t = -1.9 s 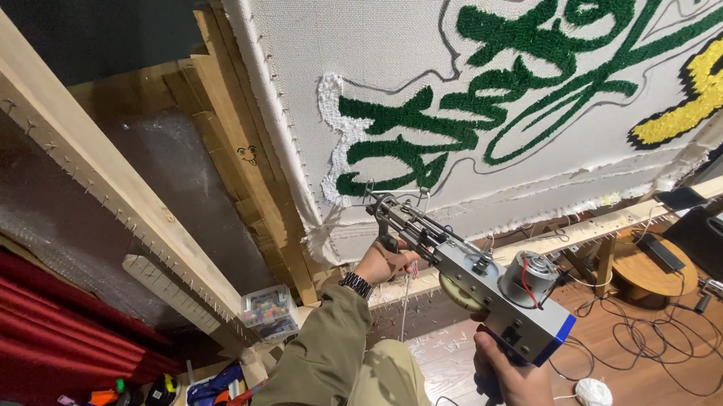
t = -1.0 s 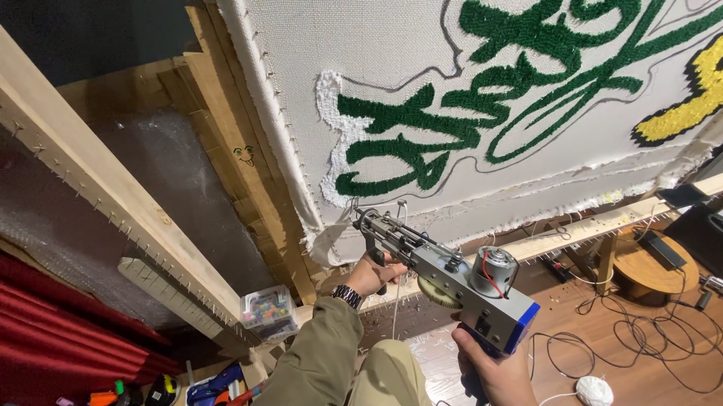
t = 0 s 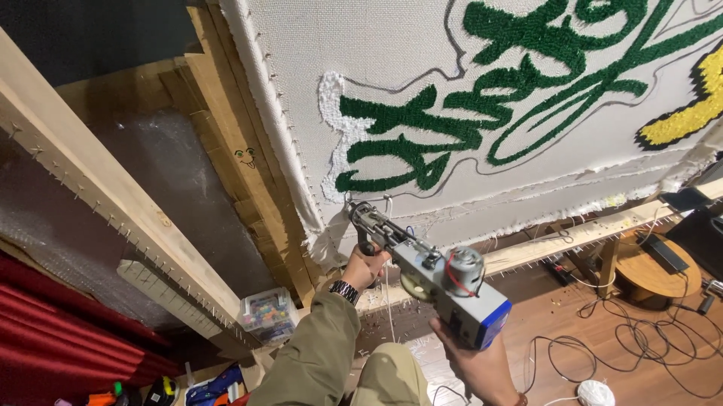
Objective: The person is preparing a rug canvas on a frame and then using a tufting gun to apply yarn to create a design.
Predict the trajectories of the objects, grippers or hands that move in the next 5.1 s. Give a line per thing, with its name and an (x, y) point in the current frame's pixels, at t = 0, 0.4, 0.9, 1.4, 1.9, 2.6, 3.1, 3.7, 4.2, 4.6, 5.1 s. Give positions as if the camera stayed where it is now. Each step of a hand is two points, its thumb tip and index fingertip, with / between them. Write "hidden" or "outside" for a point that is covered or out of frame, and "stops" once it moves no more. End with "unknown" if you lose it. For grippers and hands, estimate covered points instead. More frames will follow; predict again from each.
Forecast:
tufting gun: (438, 277) (443, 272) (438, 275) (442, 272) (453, 271) (483, 285) (496, 287) (476, 288) (465, 281) (460, 277) (451, 276)
left hand: (389, 254)/(380, 260) (392, 254)/(385, 268) (385, 251)/(377, 247) (392, 240)/(394, 246) (397, 248)/(383, 249) (425, 258)/(408, 259) (431, 261)/(420, 267) (423, 273)/(409, 278) (416, 270)/(412, 278) (412, 268)/(408, 274) (401, 257)/(388, 255)
right hand: (434, 321)/(443, 316) (437, 316)/(446, 332) (429, 320)/(442, 335) (432, 316)/(448, 336) (444, 321)/(447, 316) (480, 334)/(493, 355) (493, 339)/(482, 325) (477, 339)/(478, 342) (465, 332)/(472, 330) (461, 327)/(468, 336) (446, 326)/(454, 324)

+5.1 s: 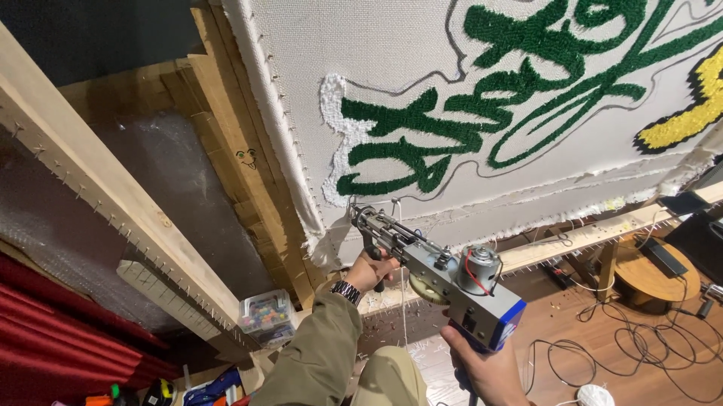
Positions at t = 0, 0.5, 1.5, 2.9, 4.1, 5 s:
tufting gun: (448, 279) (448, 275) (438, 276) (484, 289) (460, 283) (437, 277)
left hand: (398, 259)/(386, 258) (394, 254)/(385, 249) (391, 246)/(391, 252) (424, 264)/(412, 266) (418, 274)/(410, 274) (385, 256)/(383, 262)
right hand: (443, 329)/(450, 327) (440, 316)/(452, 352) (428, 322)/(441, 329) (479, 340)/(493, 365) (459, 333)/(461, 325) (427, 322)/(442, 340)

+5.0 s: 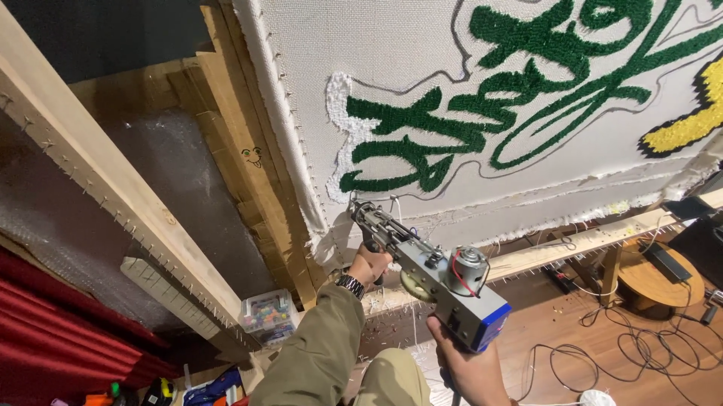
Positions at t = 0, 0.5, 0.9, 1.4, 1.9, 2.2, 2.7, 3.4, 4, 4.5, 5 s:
tufting gun: (439, 280) (446, 277) (453, 277) (480, 287) (502, 294) (512, 294) (495, 291) (503, 300) (391, 276) (405, 285) (403, 286)
white yarn strand: (415, 321) (415, 321) (415, 321) (415, 321) (415, 321) (415, 321) (415, 321) (415, 321) outside (686, 352) (509, 332)
left hand: (388, 258)/(385, 264) (391, 252)/(388, 254) (375, 249)/(382, 250) (416, 264)/(408, 262) (437, 270)/(430, 277) (443, 272)/(427, 269) (437, 278)/(423, 286) (421, 274)/(413, 277) (359, 274)/(360, 290) (368, 284)/(372, 299) (367, 284)/(364, 300)
right hand: (430, 324)/(445, 343) (432, 323)/(441, 328) (440, 322)/(455, 345) (474, 338)/(479, 344) (506, 352)/(495, 334) (516, 352)/(503, 333) (503, 349)/(496, 340) (486, 346)/(481, 333) outside outside unknown

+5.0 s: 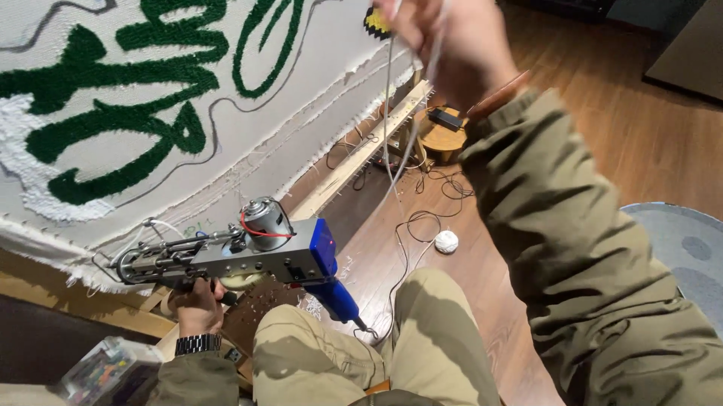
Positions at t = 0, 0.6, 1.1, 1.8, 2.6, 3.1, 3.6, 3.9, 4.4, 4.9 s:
tufting gun: (246, 257) (278, 239) (302, 224) (309, 224) (269, 220) (265, 218) (268, 217) (267, 217) (262, 216) (249, 225)
white yarn strand: (333, 240) (264, 282) stops
left hand: (207, 278)/(212, 295) (221, 263)/(229, 275) (233, 253)/(235, 255) (248, 251)/(244, 248) (208, 240)/(202, 238) (208, 238)/(201, 237) (208, 239)/(202, 237) (207, 238)/(201, 236) (207, 235)/(200, 234) (193, 235)/(192, 235)

